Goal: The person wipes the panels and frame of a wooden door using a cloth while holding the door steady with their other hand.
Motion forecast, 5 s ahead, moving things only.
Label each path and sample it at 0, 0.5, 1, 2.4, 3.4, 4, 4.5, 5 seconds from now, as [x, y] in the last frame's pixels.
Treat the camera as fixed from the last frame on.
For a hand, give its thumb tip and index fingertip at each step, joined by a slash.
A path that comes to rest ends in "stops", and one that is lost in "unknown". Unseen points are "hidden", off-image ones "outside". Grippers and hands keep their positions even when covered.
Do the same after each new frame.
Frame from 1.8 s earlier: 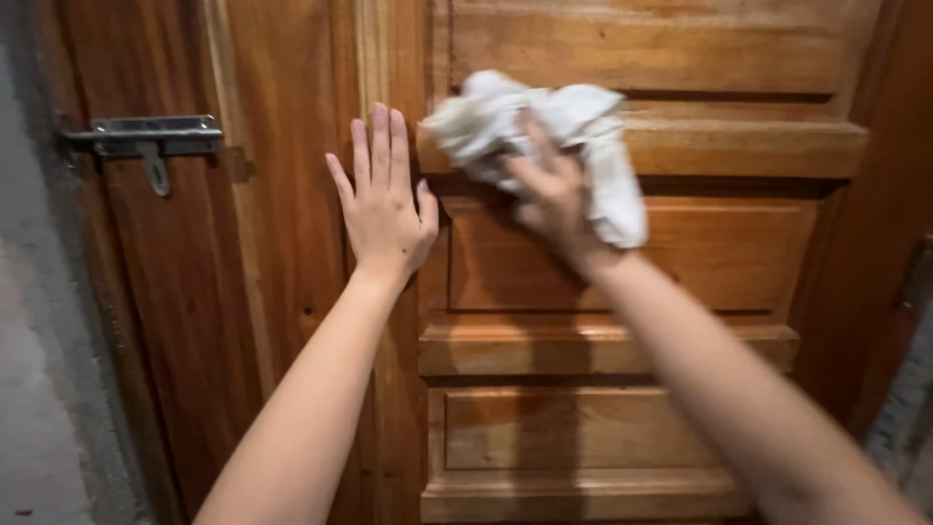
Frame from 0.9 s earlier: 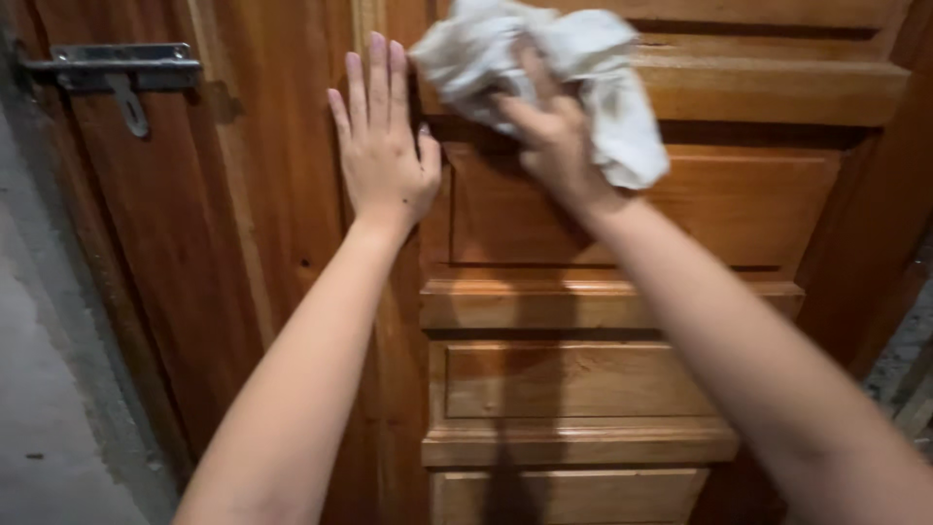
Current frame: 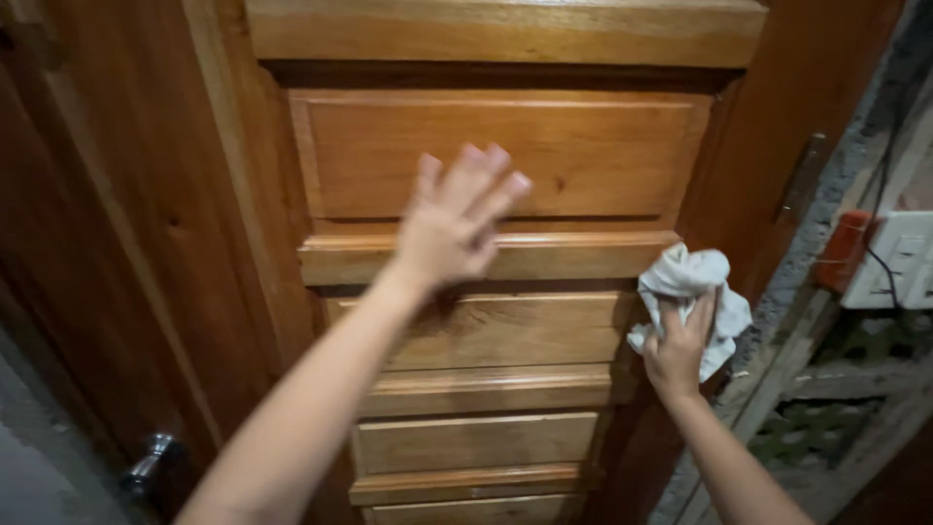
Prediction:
white cleaning cloth: [691, 299] [695, 299] [624, 403] [594, 399] [612, 388] [435, 361] [621, 329] [434, 324]
left hand: [487, 214]/[514, 170] [543, 261]/[564, 211] [541, 261]/[564, 212] [379, 302]/[394, 265] [378, 303]/[391, 267] [372, 301]/[389, 268] [367, 296]/[370, 258] [354, 296]/[364, 256]
right hand: [664, 321]/[662, 280] [647, 312]/[657, 279] [594, 419]/[589, 393] [562, 422]/[544, 405] [589, 411]/[571, 401] [410, 391]/[403, 383] [588, 364]/[572, 345] [415, 362]/[402, 346]

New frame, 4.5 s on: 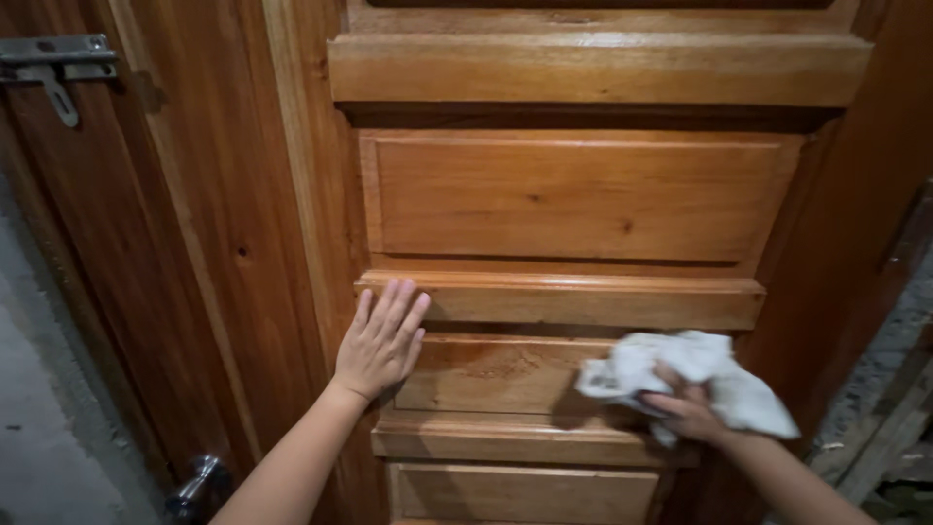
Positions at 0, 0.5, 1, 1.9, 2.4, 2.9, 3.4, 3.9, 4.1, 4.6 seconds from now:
white cleaning cloth: [682, 376] [482, 360] [705, 374] [508, 445] [509, 442] [593, 442] [526, 446] [762, 406] [848, 179] [783, 338]
left hand: [418, 331]/[424, 293] [404, 330]/[417, 290] [410, 327]/[419, 290] [411, 329]/[420, 291] [409, 330]/[421, 291] [410, 330]/[420, 290] [409, 329]/[419, 290] [463, 332]/[439, 286] [577, 330]/[573, 279] [605, 323]/[606, 272]
right hand: [644, 412]/[627, 391] [460, 400]/[448, 383] [662, 394]/[649, 377] [476, 467]/[466, 455] [495, 474]/[471, 455] [559, 477]/[540, 459] [520, 477]/[490, 458] [721, 413]/[721, 401] [760, 221]/[809, 167] [712, 352]/[738, 321]

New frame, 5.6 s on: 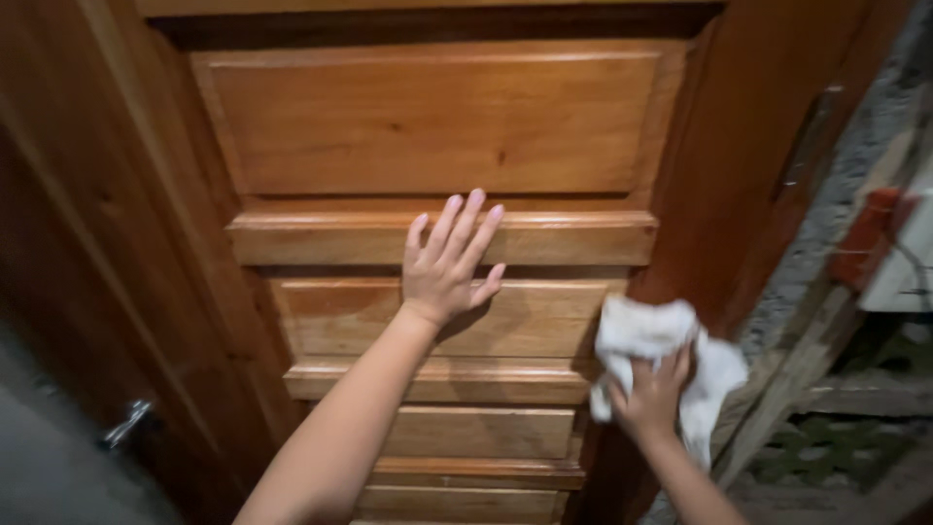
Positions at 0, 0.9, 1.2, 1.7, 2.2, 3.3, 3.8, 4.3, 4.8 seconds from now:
white cleaning cloth: [665, 362] [543, 389] [382, 390] [369, 447] [399, 450] [529, 474] [471, 467] [610, 481] [524, 473]
left hand: [502, 259]/[496, 206] [331, 339]/[324, 297] [183, 389]/[157, 349] [165, 408]/[143, 371] [245, 403]/[230, 360] [351, 409]/[267, 349] [346, 415]/[269, 353] stops
right hand: [607, 380]/[631, 343] [512, 426]/[511, 393] [355, 414]/[348, 389] [348, 464]/[329, 443] [372, 462]/[366, 438] [506, 499]/[486, 476] [458, 490]/[439, 473] [579, 504]/[563, 482] [510, 496]/[492, 477]

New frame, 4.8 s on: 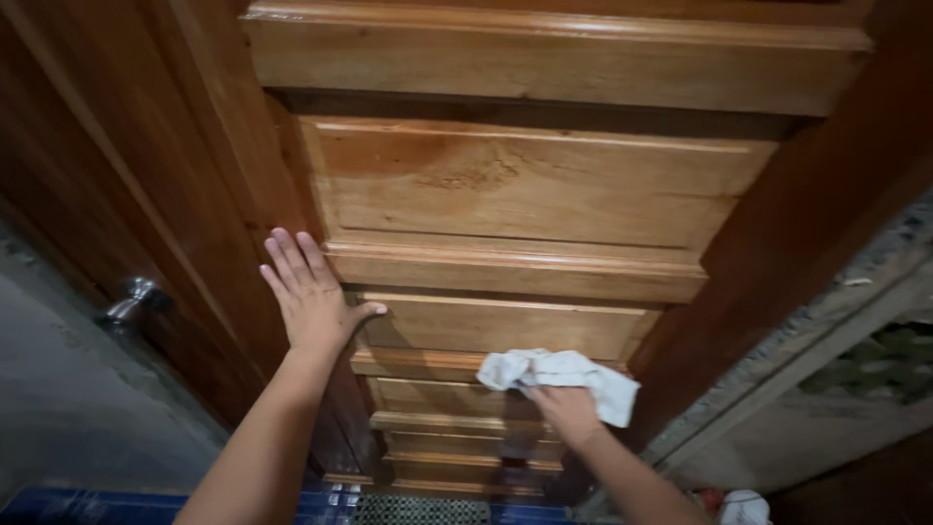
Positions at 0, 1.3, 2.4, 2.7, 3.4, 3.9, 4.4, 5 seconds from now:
white cleaning cloth: [560, 378] [444, 305] [497, 320] [602, 331] [561, 322] [625, 353] [589, 384] [371, 378]
left hand: [384, 310]/[293, 234] [335, 294]/[308, 236] [349, 311]/[308, 238] [349, 310]/[307, 236] [350, 310]/[310, 238] [347, 312]/[306, 241] [350, 311]/[310, 240] [348, 314]/[314, 242]
right hand: [544, 398]/[526, 380] [430, 323]/[422, 302] [482, 353]/[464, 324] [570, 358]/[567, 325] [533, 343]/[531, 320] [588, 365]/[606, 348] [548, 399]/[572, 373] [353, 399]/[351, 370]

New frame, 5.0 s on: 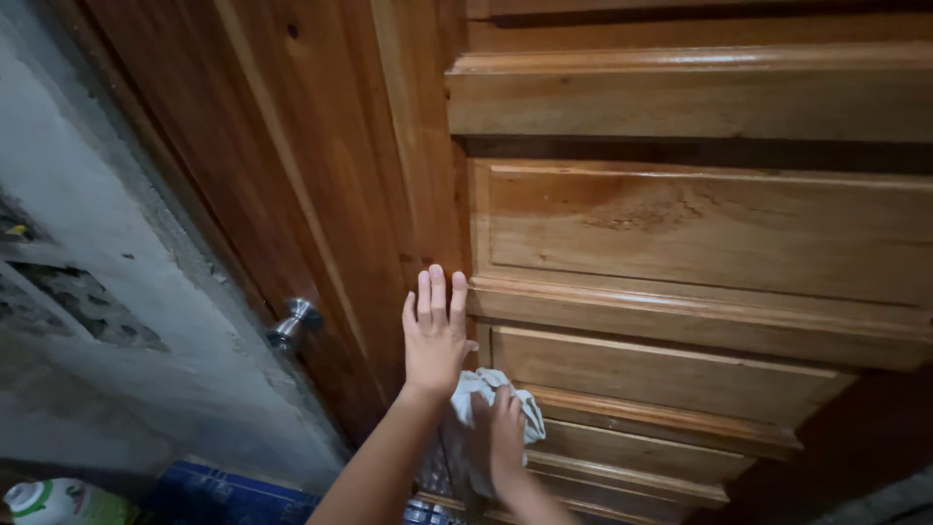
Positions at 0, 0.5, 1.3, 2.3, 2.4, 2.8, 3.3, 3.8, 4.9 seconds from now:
white cleaning cloth: [491, 411] [498, 354] [497, 360] [518, 336] [526, 340] [734, 384] [563, 358] [761, 373] [860, 356]
left hand: [479, 347]/[457, 276] [441, 321]/[460, 280] [441, 321]/[462, 277] [446, 316]/[459, 277] [442, 318]/[457, 277] [440, 319]/[457, 278] [438, 319]/[452, 278] [440, 317]/[456, 277] [558, 315]/[555, 279]
right hand: [474, 431]/[472, 400] [487, 371]/[480, 348] [491, 376]/[481, 350] [508, 365]/[505, 352] [530, 371]/[517, 354] [736, 416]/[710, 392] [572, 391]/[560, 377] [764, 420]/[742, 395] [828, 394]/[818, 379]

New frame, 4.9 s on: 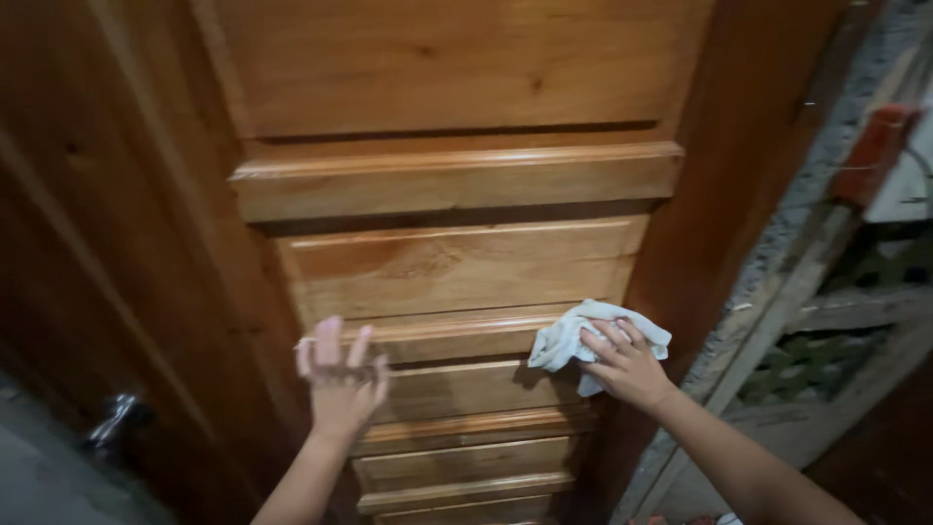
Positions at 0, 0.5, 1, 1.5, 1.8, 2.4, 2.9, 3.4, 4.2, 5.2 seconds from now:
white cleaning cloth: [598, 338] [599, 339] [714, 116] [645, 369] [716, 177] [625, 365] [701, 133] [635, 353] [632, 309] [461, 121]
left hand: [379, 355]/[364, 325] [540, 317]/[535, 272] [532, 311]/[535, 269] [532, 311]/[535, 269] [531, 313]/[535, 270] [530, 312]/[533, 270] [532, 312]/[536, 269] [532, 312]/[536, 269] [534, 311]/[536, 268] [308, 148]/[265, 70]
right hand: [586, 371]/[578, 361] [596, 369]/[580, 354] [678, 146]/[685, 124] [622, 366]/[642, 342] [683, 191]/[694, 180] [599, 373]/[607, 351] [663, 163]/[674, 136] [604, 361]/[619, 329] [603, 320]/[614, 296] [432, 146]/[437, 119]

